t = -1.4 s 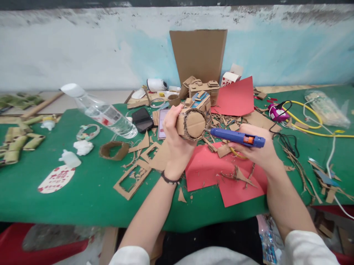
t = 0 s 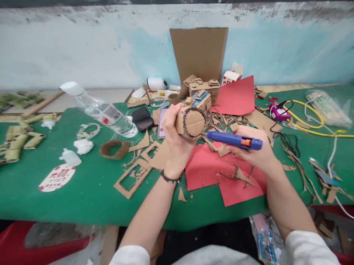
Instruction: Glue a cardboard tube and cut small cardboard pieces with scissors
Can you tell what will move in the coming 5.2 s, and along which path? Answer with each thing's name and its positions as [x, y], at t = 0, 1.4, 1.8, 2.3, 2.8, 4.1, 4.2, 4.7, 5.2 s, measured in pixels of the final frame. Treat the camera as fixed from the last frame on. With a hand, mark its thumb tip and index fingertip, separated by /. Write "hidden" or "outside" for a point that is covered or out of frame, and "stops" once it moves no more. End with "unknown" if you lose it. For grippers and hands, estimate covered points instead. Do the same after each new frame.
cardboard tube: [192, 122] [192, 122] [195, 124] [193, 122] [192, 123] [197, 125] [199, 125] [200, 126] [193, 123]
blue hot glue gun: [235, 141] [235, 141] [232, 143] [233, 141] [234, 141] [236, 142] [234, 143] [235, 142] [258, 125]
left hand: [198, 127]/[180, 107] [199, 127]/[181, 107] [198, 126]/[184, 108] [198, 127]/[182, 107] [200, 127]/[181, 107] [203, 129]/[186, 108] [206, 131]/[189, 109] [206, 130]/[190, 109] [209, 130]/[178, 109]
right hand: [221, 148]/[236, 147] [220, 150]/[237, 148] [219, 153]/[238, 150] [221, 152]/[230, 149] [224, 149]/[225, 146] [223, 152]/[228, 150] [222, 153]/[227, 149] [220, 154]/[234, 150] [245, 130]/[243, 131]

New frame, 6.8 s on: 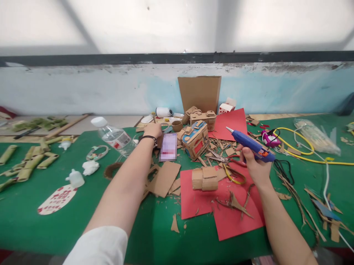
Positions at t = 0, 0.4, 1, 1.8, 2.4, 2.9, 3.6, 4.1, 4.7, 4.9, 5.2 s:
blue hot glue gun: [252, 145] [246, 143] [246, 137] [229, 138] [229, 138] [233, 136] [229, 140] [228, 140] [230, 140] [231, 139] [241, 133]
long translucent glue stick: hidden hidden [197, 136] [207, 149] [208, 149] [208, 149] [207, 150] [206, 150] [207, 149] [207, 148] [211, 151]
right hand: [240, 147]/[239, 151] [236, 145]/[237, 149] [232, 144]/[237, 139] [224, 150]/[227, 138] [222, 151]/[230, 139] [222, 148]/[234, 138] [218, 152]/[225, 145] [218, 152]/[224, 143] [219, 151]/[225, 142] [219, 150]/[226, 141] [229, 145]/[239, 132]

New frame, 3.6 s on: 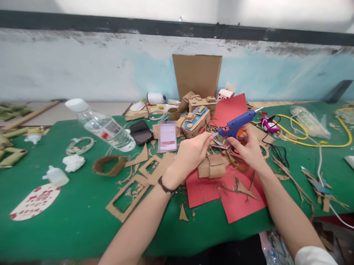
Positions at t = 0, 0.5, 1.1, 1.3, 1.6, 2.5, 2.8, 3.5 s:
cardboard tube: [212, 167] [212, 167] [212, 167] [212, 167] [212, 167] [212, 167] [214, 165] [212, 136]
blue hot glue gun: [237, 125] [237, 125] [238, 125] [237, 124] [249, 118] [259, 120] [257, 121] [264, 119]
long translucent glue stick: [212, 137] [212, 137] [212, 136] [212, 136] [218, 138] [314, 157] [309, 154] [315, 165]
left hand: [211, 139]/[212, 138] [212, 140]/[214, 137] [209, 139]/[212, 136] [210, 139]/[212, 137] [213, 141]/[215, 127] [213, 150]/[208, 143] [220, 187]/[218, 154] [223, 156]/[207, 121]
right hand: [227, 138]/[232, 131] [226, 138]/[231, 130] [226, 137]/[231, 128] [225, 137]/[231, 127] [236, 131]/[245, 117] [255, 119]/[246, 119] [252, 120]/[244, 120] [263, 124]/[246, 123]

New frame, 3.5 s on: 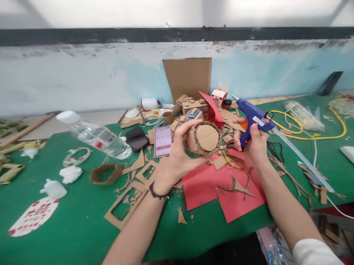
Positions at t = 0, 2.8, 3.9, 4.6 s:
cardboard tube: [202, 138] [185, 131] [186, 131] [184, 129]
blue hot glue gun: [253, 117] [231, 143] [228, 149] [229, 145]
long translucent glue stick: [303, 159] [291, 158] [289, 162] [291, 160]
left hand: [214, 157]/[196, 124] [194, 144]/[176, 126] [194, 143]/[177, 128] [193, 140]/[174, 125]
right hand: [251, 122]/[237, 123] [220, 148]/[227, 150] [216, 156]/[226, 156] [219, 152]/[223, 153]

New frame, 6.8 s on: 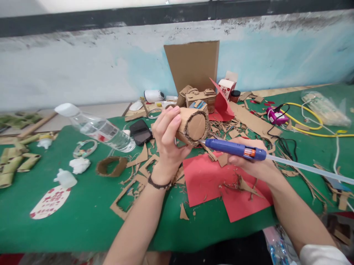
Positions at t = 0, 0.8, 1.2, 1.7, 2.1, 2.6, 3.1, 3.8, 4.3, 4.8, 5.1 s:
cardboard tube: [189, 125] [192, 126] [196, 127] [190, 125] [190, 126] [200, 129] [202, 131] [192, 125] [196, 127] [200, 129] [201, 131]
blue hot glue gun: [235, 149] [237, 151] [238, 152] [235, 151] [236, 151] [242, 151] [249, 142] [236, 151] [236, 149] [240, 148] [245, 144]
long translucent glue stick: [311, 169] [313, 171] [316, 174] [314, 179] [315, 172] [318, 168] [321, 166] [314, 176] [316, 170] [318, 170] [323, 171]
left hand: [200, 139]/[178, 119] [202, 140]/[181, 122] [203, 141]/[189, 124] [202, 140]/[178, 118] [203, 140]/[179, 119] [205, 142]/[195, 123] [208, 141]/[204, 127] [202, 138]/[186, 118] [202, 138]/[191, 118] [205, 140]/[198, 122] [207, 142]/[204, 123]
right hand: [223, 159]/[223, 156] [221, 161]/[234, 162] [222, 160]/[234, 163] [221, 162]/[222, 154] [222, 160]/[227, 160] [226, 160]/[234, 160] [231, 148]/[242, 155] [222, 161]/[225, 159] [223, 157]/[227, 156] [225, 154]/[237, 157] [228, 149]/[243, 154]

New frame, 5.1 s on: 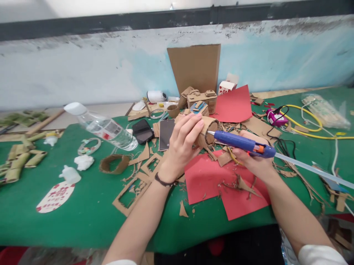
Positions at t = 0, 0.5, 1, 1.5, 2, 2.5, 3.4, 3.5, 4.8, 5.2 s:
cardboard tube: [201, 131] [202, 132] [203, 132] [202, 132] [198, 128] [202, 132] [202, 131] [201, 130] [190, 122] [199, 124]
blue hot glue gun: [243, 144] [247, 138] [245, 135] [250, 139] [250, 135] [250, 132] [248, 133] [248, 133] [251, 125] [257, 127]
long translucent glue stick: [315, 170] [316, 168] [319, 169] [321, 183] [321, 178] [322, 164] [320, 163] [320, 163] [313, 170] [317, 174]
left hand: [207, 142]/[204, 124] [206, 141]/[203, 123] [208, 144]/[196, 121] [210, 147]/[190, 120] [209, 146]/[184, 117] [212, 149]/[192, 121] [211, 150]/[192, 122] [210, 149]/[191, 122] [189, 133]/[182, 104] [203, 143]/[185, 115]
right hand: [227, 149]/[241, 154] [232, 143]/[242, 147] [232, 139]/[233, 139] [236, 145]/[235, 143] [236, 138]/[237, 140] [239, 136]/[238, 139] [235, 135]/[241, 142] [234, 135]/[241, 143] [241, 127]/[237, 130] [247, 128]/[241, 132]

